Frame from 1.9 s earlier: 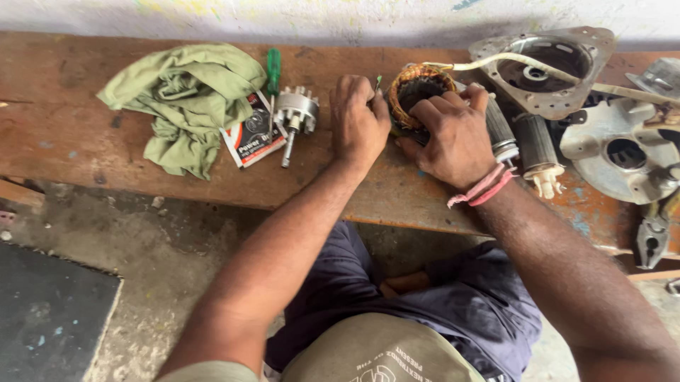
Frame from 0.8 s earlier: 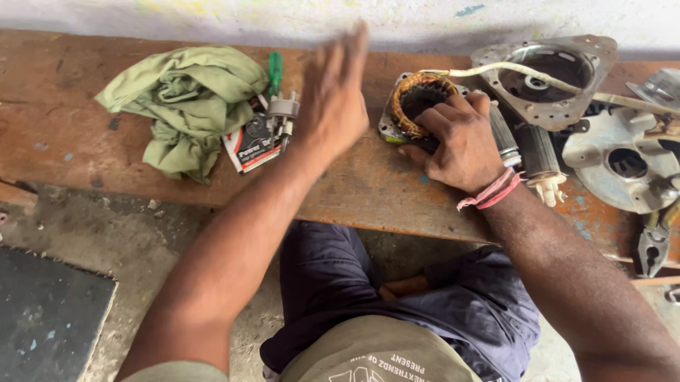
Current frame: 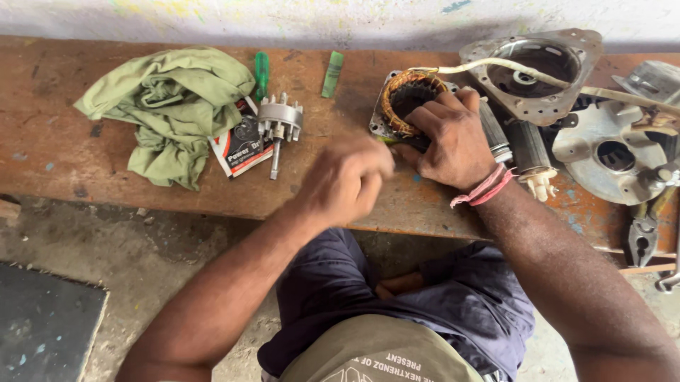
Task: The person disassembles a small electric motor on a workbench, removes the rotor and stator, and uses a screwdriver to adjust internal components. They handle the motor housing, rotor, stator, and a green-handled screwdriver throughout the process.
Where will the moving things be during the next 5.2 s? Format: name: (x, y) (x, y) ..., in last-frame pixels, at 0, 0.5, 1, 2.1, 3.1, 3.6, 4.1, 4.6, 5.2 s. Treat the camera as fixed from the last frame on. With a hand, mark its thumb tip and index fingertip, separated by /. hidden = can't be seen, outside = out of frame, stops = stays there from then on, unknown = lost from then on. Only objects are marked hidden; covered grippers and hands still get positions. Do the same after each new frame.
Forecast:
stator with copper windings: (413, 106) (416, 107) (428, 94) (403, 111) (404, 113) (407, 112) (410, 110) (401, 110) (403, 110)
silver vented motor end cover: (653, 85) (653, 85) (653, 85) (653, 85) (653, 85) outside (428, 52) (375, 92) (373, 97)
left hand: (371, 166)/(385, 166) (431, 184)/(439, 118) (447, 117)/(439, 57) (371, 66)/(392, 83) (376, 61)/(392, 70) (378, 62)/(390, 63) (365, 61)/(398, 70) (354, 56)/(401, 65) (354, 57)/(402, 68)
right hand: (400, 155)/(412, 128) (501, 72)/(502, 71) (494, 79)/(497, 72) (425, 113)/(451, 68) (640, 57)/outside outside (490, 93)/(538, 4) (366, 131)/(419, 62) (394, 155)/(400, 61)

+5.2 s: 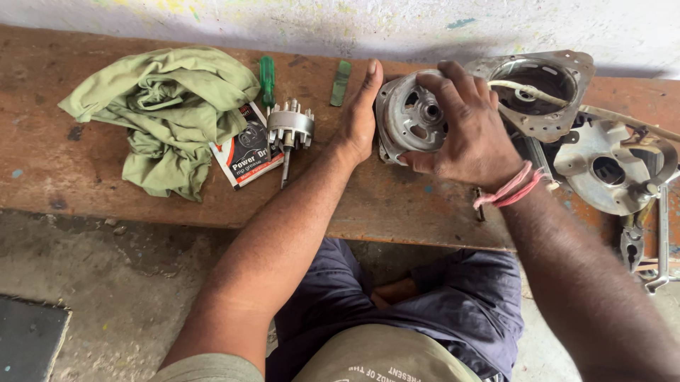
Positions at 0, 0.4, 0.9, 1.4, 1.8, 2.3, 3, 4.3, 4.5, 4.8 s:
silver vented motor end cover: (421, 112) (422, 113) (420, 116) (421, 116) (423, 117) (424, 118) (421, 118) (426, 125) stops
left hand: (368, 67)/(411, 80) (371, 68)/(409, 78) (369, 67)/(415, 80) (371, 67)/(406, 80) (379, 77)/(404, 81) (383, 80)/(406, 80) (377, 73)/(407, 81) (385, 74)/(412, 82) stops
right hand: (407, 166)/(420, 74) (409, 162)/(424, 78) (391, 168)/(428, 89) (409, 175)/(425, 92) (414, 173)/(424, 91) (408, 172)/(423, 91) (402, 174)/(417, 95) (399, 171)/(439, 102) (397, 178)/(455, 91) (393, 161)/(442, 92)

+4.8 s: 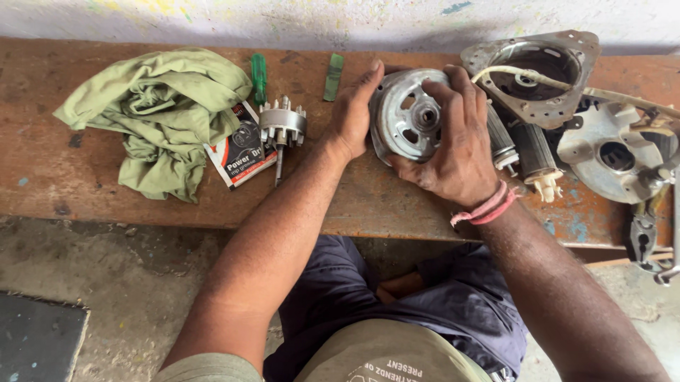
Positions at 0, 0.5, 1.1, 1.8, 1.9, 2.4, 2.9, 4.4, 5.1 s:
green sandpaper strip: (334, 77) (334, 77) (334, 77) (334, 77) (334, 77) (334, 77) (334, 77) (334, 70) (504, 143)
stator with copper windings: (409, 119) (411, 118) (409, 117) (422, 108) (423, 109) (436, 111) (462, 115) stops
silver vented motor end cover: (420, 116) (421, 114) (448, 106) (540, 79) (542, 80) (514, 100) (505, 106) (405, 186) (423, 196)
left hand: (374, 63)/(408, 71) (370, 60)/(416, 73) (368, 65)/(404, 77) (414, 78)/(407, 70) (412, 77)/(405, 71) (481, 60)/(469, 35) (480, 44)/(481, 43) (337, 88)/(318, 71) (462, 177)/(440, 145)
right hand: (387, 155)/(433, 82) (385, 158)/(440, 79) (428, 149)/(489, 76) (616, 94)/(562, 52) (614, 93)/(560, 54) (586, 85)/(505, 57) (575, 87)/(495, 64) (423, 160)/(411, 155) (508, 128)/(496, 132)

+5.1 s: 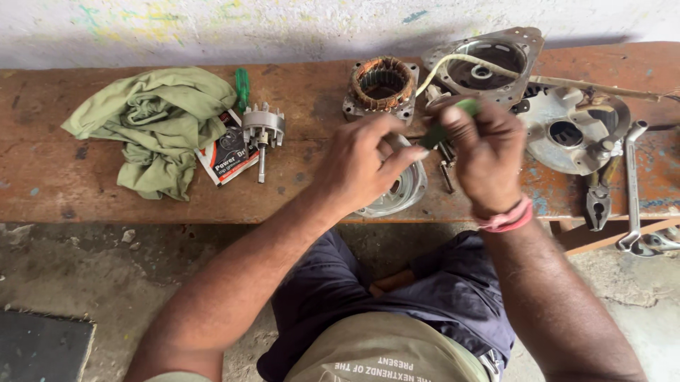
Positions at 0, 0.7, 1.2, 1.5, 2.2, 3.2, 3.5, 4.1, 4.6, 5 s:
green sandpaper strip: (448, 123) (411, 157) (416, 158) (414, 128) hidden hidden hidden hidden (423, 121) (418, 124)
silver vented motor end cover: (387, 178) (364, 147) (376, 145) stops
left hand: (419, 158)/(398, 131) (354, 117)/(352, 105) (375, 104)/(365, 97) (378, 104)/(367, 100) stops
right hand: (447, 108)/(440, 113) (405, 158)/(415, 150) (412, 161)/(428, 165) (412, 136)/(429, 142) (417, 139)/(435, 145) (412, 153)/(428, 159) (411, 155)/(425, 160) (418, 142)/(435, 146) (419, 135)/(436, 144) (416, 141)/(434, 147)

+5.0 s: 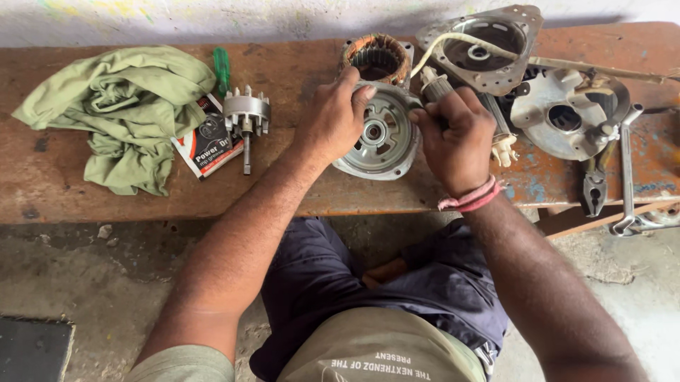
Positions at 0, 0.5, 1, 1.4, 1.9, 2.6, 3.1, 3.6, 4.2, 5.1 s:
green sandpaper strip: (415, 109) hidden hidden hidden (404, 157) (407, 151) (410, 147) (410, 128) (410, 104) (418, 108)
left hand: (370, 89)/(360, 88) (370, 88)/(359, 85) (370, 86)/(358, 82) (369, 86)/(357, 83) (370, 85)/(356, 73) (371, 85)/(358, 82) stops
right hand: (412, 127)/(432, 133) (415, 129)/(426, 136) (409, 143)/(428, 149) (409, 136)/(428, 141) (407, 143)/(427, 151) (409, 130)/(429, 137) (410, 135)/(429, 142) (409, 133)/(429, 142) (408, 119)/(432, 126) (416, 115)/(436, 127)

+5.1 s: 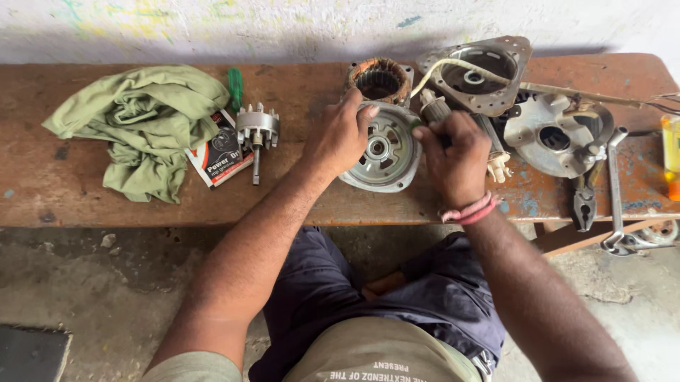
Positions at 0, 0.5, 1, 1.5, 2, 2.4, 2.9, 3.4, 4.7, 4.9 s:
green sandpaper strip: (418, 126) (418, 146) (412, 163) (455, 123) (452, 134) (439, 138) (427, 151) (416, 163) hidden hidden
left hand: (373, 107)/(362, 106) (373, 105)/(362, 102) (371, 106)/(362, 98) (371, 117)/(356, 98) (340, 144)/(333, 125) (360, 109)/(356, 92) (345, 122)/(329, 112) (362, 107)/(361, 95) (357, 108)/(353, 107) (359, 110)/(356, 111)
right hand: (416, 132)/(434, 143) (412, 147)/(432, 152) (413, 152)/(430, 158) (462, 117)/(470, 121) (461, 145)/(460, 136) (441, 152)/(446, 144) (428, 153)/(434, 152) (413, 168)/(429, 166) (409, 151)/(425, 156) (411, 136)/(429, 141)

